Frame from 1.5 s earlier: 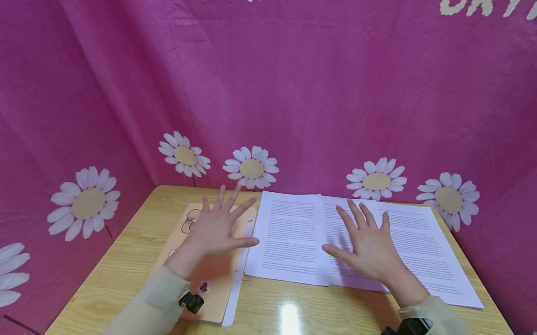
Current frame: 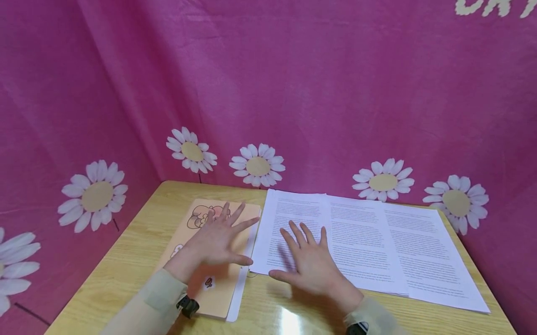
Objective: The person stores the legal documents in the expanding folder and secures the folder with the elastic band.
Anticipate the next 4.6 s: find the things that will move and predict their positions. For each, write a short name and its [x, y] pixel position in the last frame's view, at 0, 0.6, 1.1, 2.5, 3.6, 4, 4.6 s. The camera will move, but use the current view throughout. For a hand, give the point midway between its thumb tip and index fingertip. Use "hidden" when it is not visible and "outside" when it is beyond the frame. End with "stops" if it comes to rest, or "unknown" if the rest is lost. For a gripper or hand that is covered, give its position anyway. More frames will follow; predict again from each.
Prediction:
left hand: [259, 236] [255, 245] [253, 251] [249, 248] [238, 238] [236, 236] [227, 230]
right hand: [280, 245] [260, 255] [249, 258] stops

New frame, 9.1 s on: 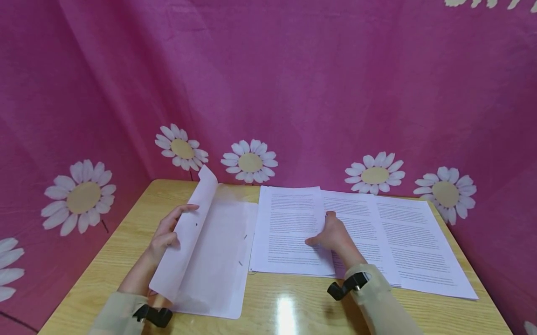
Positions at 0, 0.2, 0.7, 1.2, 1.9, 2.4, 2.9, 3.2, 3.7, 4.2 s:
right hand: [317, 227] [317, 230] [318, 229] [316, 230] [317, 216] stops

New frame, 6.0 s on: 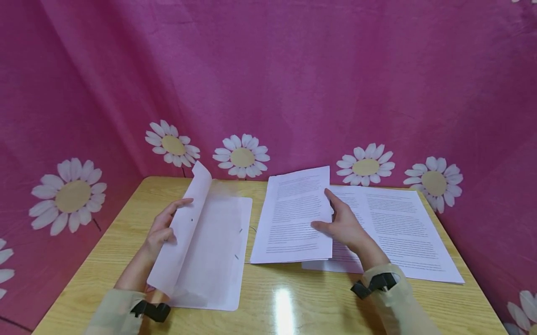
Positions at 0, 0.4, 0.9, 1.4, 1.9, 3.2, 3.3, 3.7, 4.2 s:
stack of printed white documents: [295, 216] [298, 212] [299, 206] [291, 202] [279, 204] [252, 231] [250, 232] [245, 234] [242, 229]
right hand: [319, 204] [324, 200] [326, 194] [320, 191] [310, 193] [280, 211] [279, 211] [274, 211] [270, 209]

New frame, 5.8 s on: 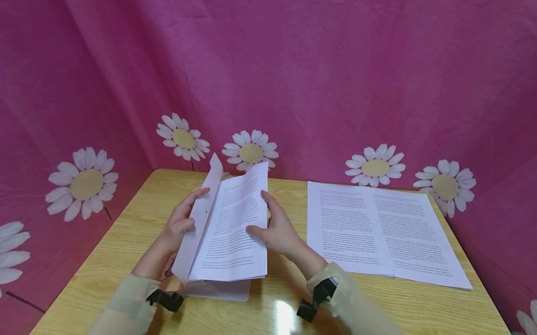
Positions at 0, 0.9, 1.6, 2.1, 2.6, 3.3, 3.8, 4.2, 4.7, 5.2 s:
right hand: [258, 206] [258, 205] [261, 206] [257, 207] [253, 207] [253, 207] [250, 209] [248, 207] [245, 209] [245, 212]

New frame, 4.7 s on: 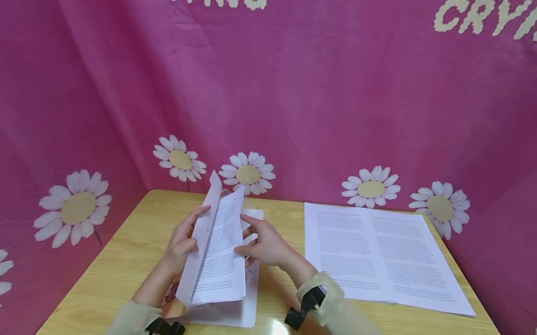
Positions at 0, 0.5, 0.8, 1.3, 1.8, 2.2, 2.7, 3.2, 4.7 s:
right hand: [242, 229] [241, 233] [242, 232] [243, 233] [243, 234] [242, 234] [249, 233] [289, 227] [366, 236]

